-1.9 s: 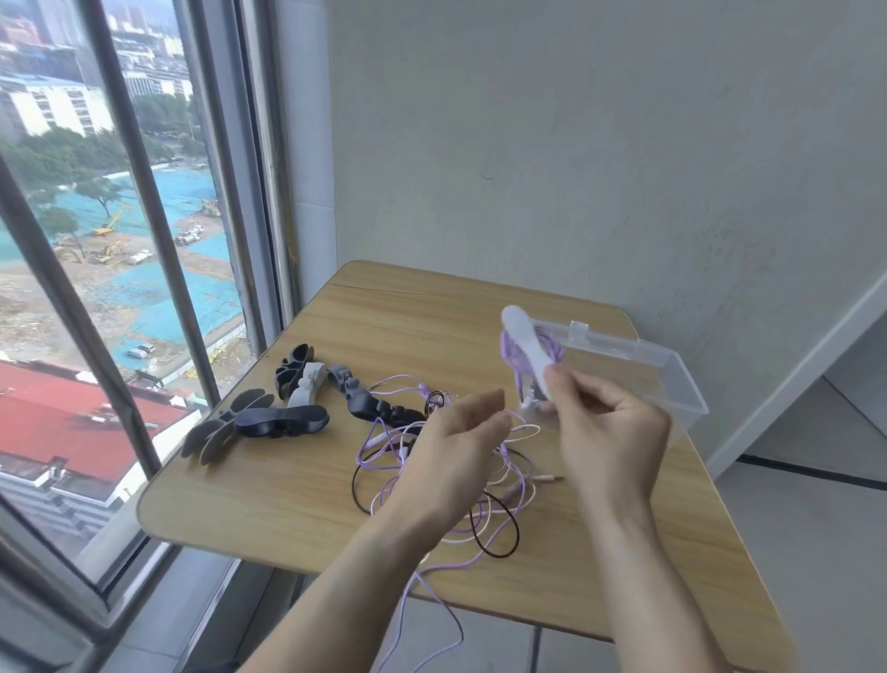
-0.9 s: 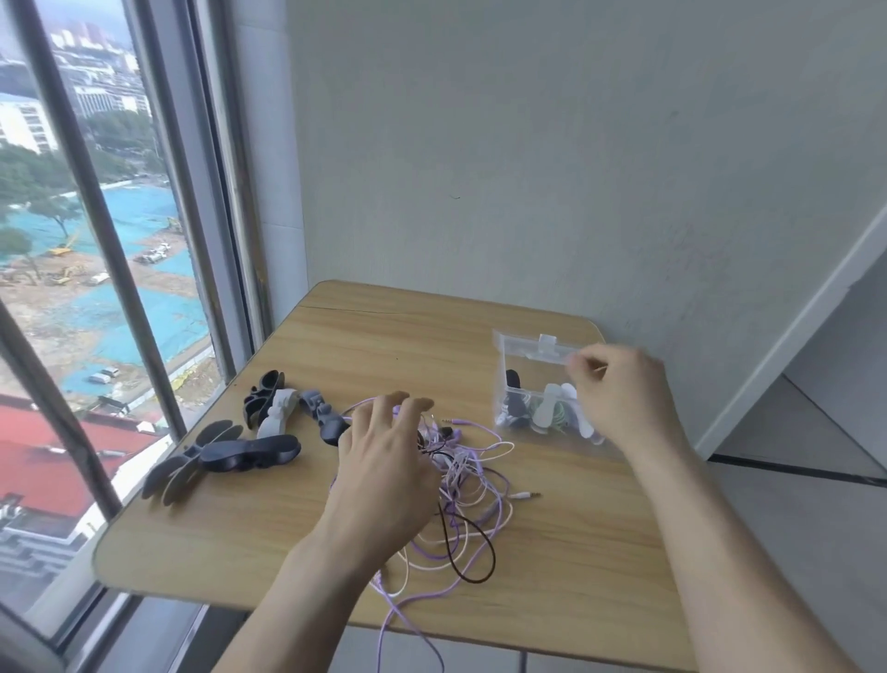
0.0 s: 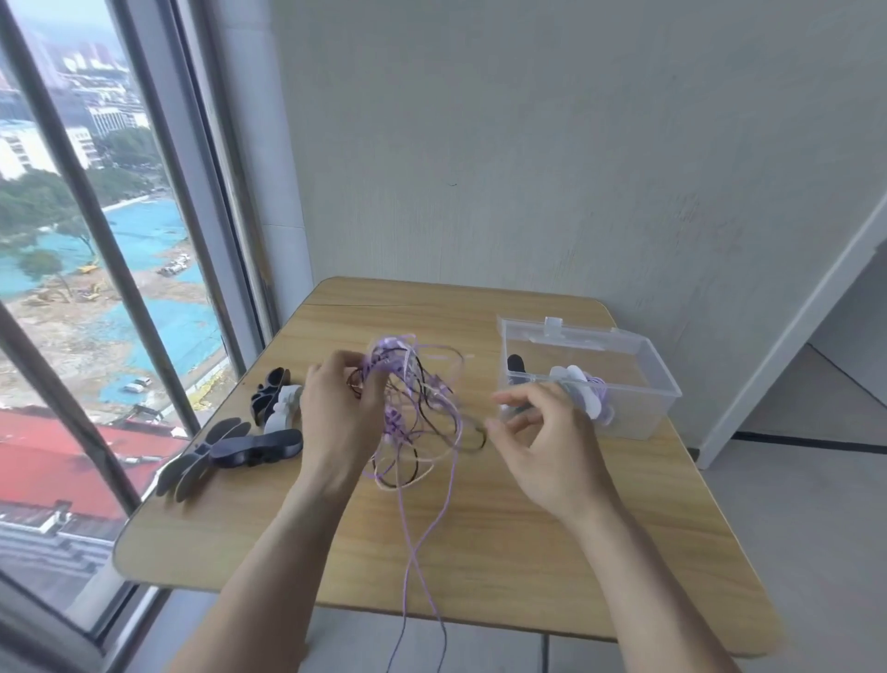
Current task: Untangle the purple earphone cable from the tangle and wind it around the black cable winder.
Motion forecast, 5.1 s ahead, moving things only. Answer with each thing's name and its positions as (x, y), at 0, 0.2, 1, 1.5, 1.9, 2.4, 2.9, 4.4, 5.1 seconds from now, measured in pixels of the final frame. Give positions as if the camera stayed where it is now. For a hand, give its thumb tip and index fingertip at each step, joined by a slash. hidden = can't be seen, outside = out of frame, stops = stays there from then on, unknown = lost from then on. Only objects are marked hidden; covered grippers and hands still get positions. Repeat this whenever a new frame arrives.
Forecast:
tangle of purple, white and black earphone cables: (407, 402) (390, 362) (383, 375) (404, 402) (367, 392) (388, 395) (399, 397) (433, 435) (429, 432)
purple earphone cable: (423, 500) (426, 477) (482, 380) (516, 389) (597, 426) (579, 429) (543, 485) (541, 388) (586, 392)
left hand: (392, 359)/(377, 362) (363, 344)/(353, 344) (428, 426)/(421, 443) (385, 335)/(363, 402) (462, 421)/(468, 379) (457, 422)/(465, 420) (447, 410)/(462, 410) (411, 348)/(413, 390) (402, 380)/(404, 384)
right hand: (489, 420)/(490, 402) (439, 463)/(459, 414) (535, 360)/(527, 388) (625, 362)/(582, 405) (674, 330)/(583, 391) (683, 329)/(637, 386) (614, 505)/(584, 436) (599, 370)/(590, 381) (663, 381)/(652, 385)

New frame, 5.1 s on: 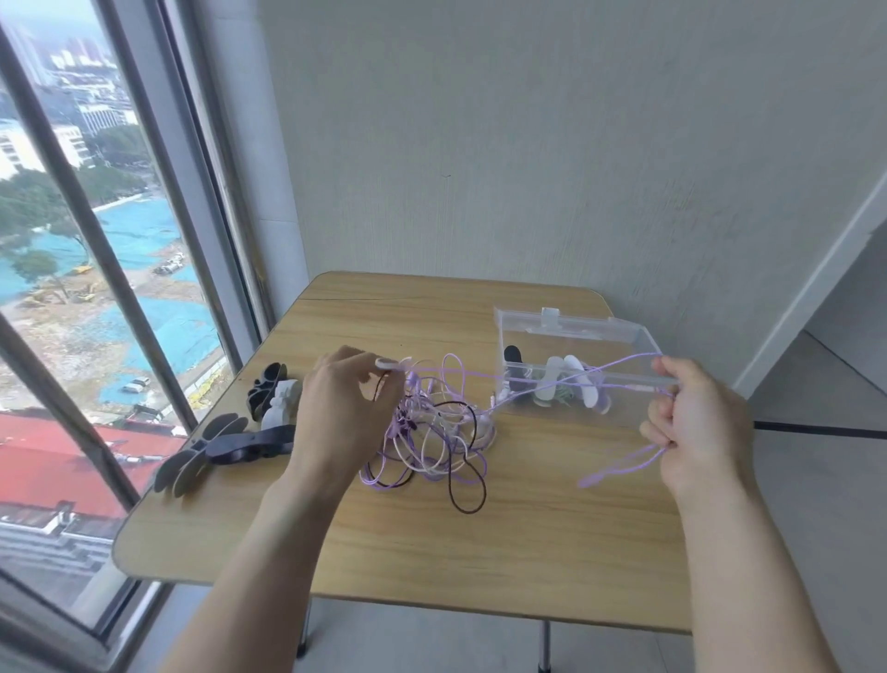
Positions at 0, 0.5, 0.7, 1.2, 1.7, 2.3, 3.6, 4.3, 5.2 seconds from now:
tangle of purple, white and black earphone cables: (427, 423) (439, 439) (448, 440) (456, 429) (447, 438) (465, 449) (477, 466) stops
purple earphone cable: (582, 379) (550, 528) (547, 511) (555, 438) (552, 415) (549, 406) (558, 429) (552, 448) (551, 428)
left hand: (399, 372)/(401, 376) (442, 370)/(456, 356) (455, 380)/(456, 374) (459, 389)/(447, 380) (400, 356)/(400, 341) (479, 405)/(480, 391) (489, 427)/(480, 429) (471, 400)/(473, 419) (480, 404)/(486, 415)
right hand: (660, 368)/(649, 373) (437, 416)/(444, 390) (469, 387)/(457, 401) (582, 341)/(564, 357) (572, 345)/(549, 355) (605, 342)/(584, 353) (596, 359)/(574, 363) (538, 379)/(533, 399) (511, 411)/(519, 421)

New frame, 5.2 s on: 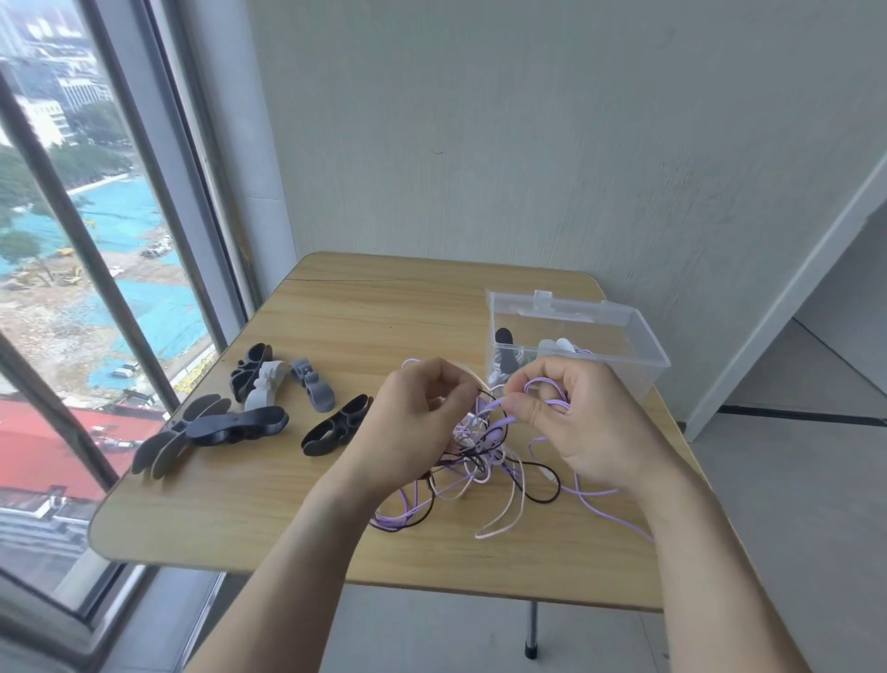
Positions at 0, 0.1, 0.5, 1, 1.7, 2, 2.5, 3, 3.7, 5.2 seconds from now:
tangle of purple, white and black earphone cables: (468, 451) (468, 451) (464, 446) (470, 462) (469, 458) (468, 448) (469, 457) (467, 461) (466, 465) (381, 408)
purple earphone cable: (541, 409) (541, 409) (533, 399) (539, 411) (541, 406) (542, 396) (533, 393) (550, 411) (604, 494) (606, 534)
left hand: (468, 385)/(475, 396) (472, 382)/(482, 397) (467, 369)/(452, 415) (496, 408)/(499, 419) (497, 418)/(492, 413) (478, 393)/(482, 389) (495, 389)/(483, 401) (488, 440)/(474, 434) (456, 385)/(479, 369) (477, 410)/(476, 416)
right hand: (500, 392)/(508, 402) (501, 393)/(509, 403) (521, 372)/(521, 393) (532, 345)/(535, 363) (556, 327)/(553, 338) (569, 338)/(542, 347) (541, 355)/(523, 349) (571, 343)/(545, 339) (602, 449)/(607, 462) (493, 450)/(504, 453)

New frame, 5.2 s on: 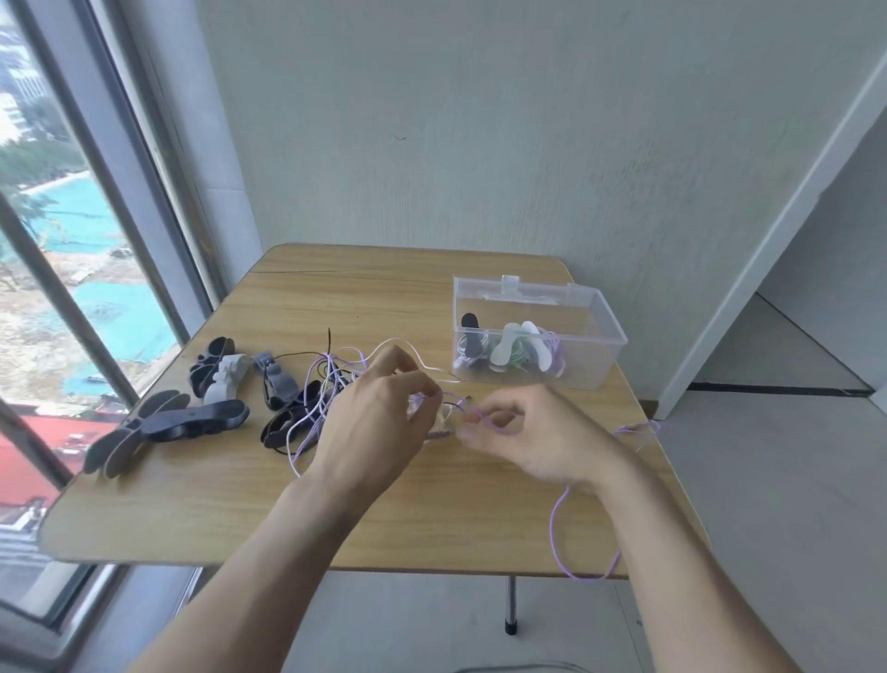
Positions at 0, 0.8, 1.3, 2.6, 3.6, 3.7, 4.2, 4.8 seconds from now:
tangle of purple, white and black earphone cables: (340, 395) (370, 436) stops
purple earphone cable: (561, 506) (499, 393) (536, 461) (519, 534) (523, 519) (516, 521) (439, 408) (379, 391)
left hand: (437, 393)/(437, 399) (487, 386)/(501, 394) (475, 424)/(478, 425) (371, 387)/(395, 384) (368, 351)/(387, 349) (385, 369)/(395, 354) (408, 420)/(419, 450) (384, 380)/(397, 380)
right hand: (451, 430)/(463, 434) (501, 333)/(486, 357) (501, 336)/(486, 355) (386, 477)/(398, 497) (383, 451)/(376, 487) (376, 460)/(362, 491) (446, 390)/(455, 423) (366, 464)/(365, 501)

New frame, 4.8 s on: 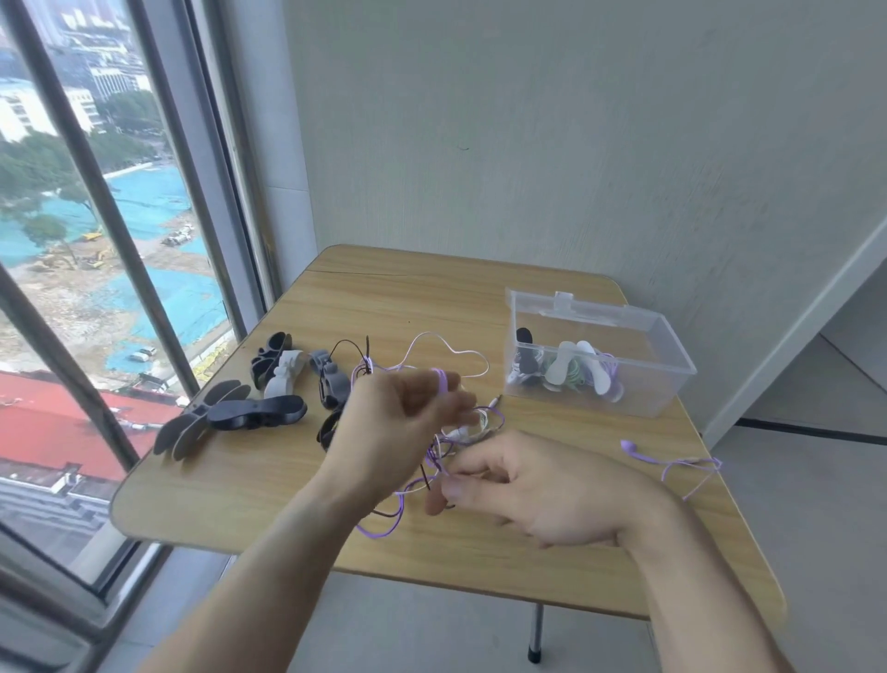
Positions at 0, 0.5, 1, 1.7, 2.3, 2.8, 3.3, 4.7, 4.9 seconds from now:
purple earphone cable: (446, 402) (473, 401) (451, 405) (486, 416) (426, 395) (471, 419) (427, 396) (511, 461) (490, 450)
left hand: (449, 392)/(462, 392) (452, 381)/(452, 407) (456, 374)/(481, 405) (461, 426)/(451, 470) (414, 353)/(443, 357) (470, 370)/(453, 430) (428, 346)/(459, 347) (460, 381)/(434, 431) (481, 390)/(458, 441)
right hand: (433, 477)/(429, 514) (513, 402)/(524, 449) (448, 414)/(453, 458) (513, 378)/(516, 408) (428, 450)/(456, 488) (487, 387)/(499, 420) (437, 439)/(455, 480) (586, 388)/(578, 377) (479, 433)/(471, 412)

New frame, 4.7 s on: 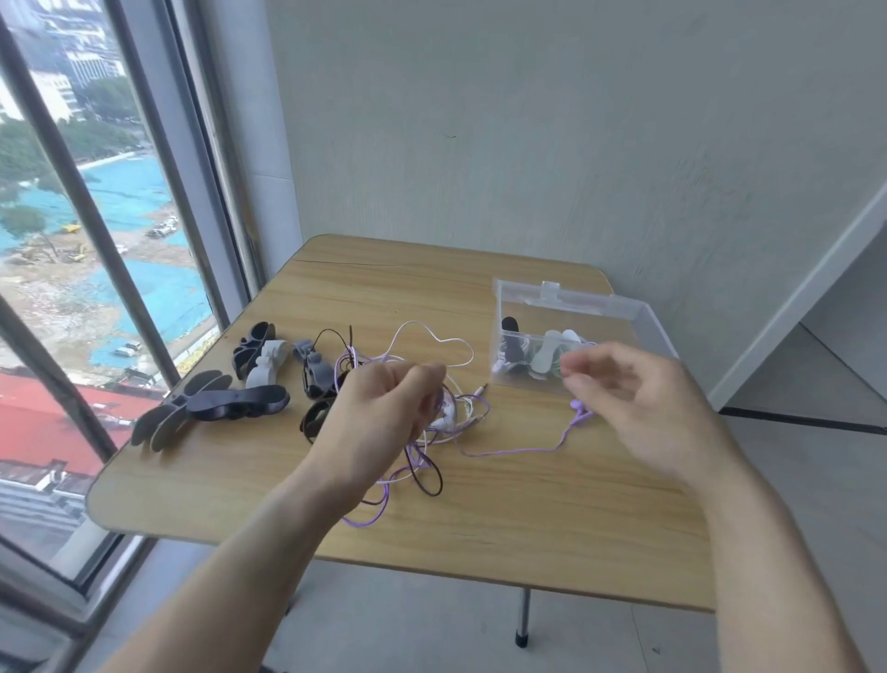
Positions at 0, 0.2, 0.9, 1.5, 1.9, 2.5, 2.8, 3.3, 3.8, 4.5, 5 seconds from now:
purple earphone cable: (492, 447) (472, 436) (412, 342) (450, 379) (469, 408) (465, 467) (464, 395) (466, 408) (449, 405) (416, 410) (456, 403)
left hand: (441, 368)/(415, 417) (463, 377)/(440, 427) (384, 321)/(429, 311) (475, 382)/(448, 409) (502, 396)/(466, 436) (496, 408)/(427, 453) (437, 356)/(444, 390) (479, 404)/(457, 438) (454, 375)/(459, 443) (395, 395)/(415, 410) (455, 386)/(450, 378)
right hand: (569, 375)/(561, 364) (461, 419)/(453, 399) (460, 397)/(464, 441) (527, 377)/(526, 397) (517, 405)/(496, 398) (513, 406)/(523, 428) (481, 425)/(489, 468) (465, 436)/(473, 478) (448, 410)/(445, 422) (402, 400)/(386, 396) (476, 370)/(456, 392)

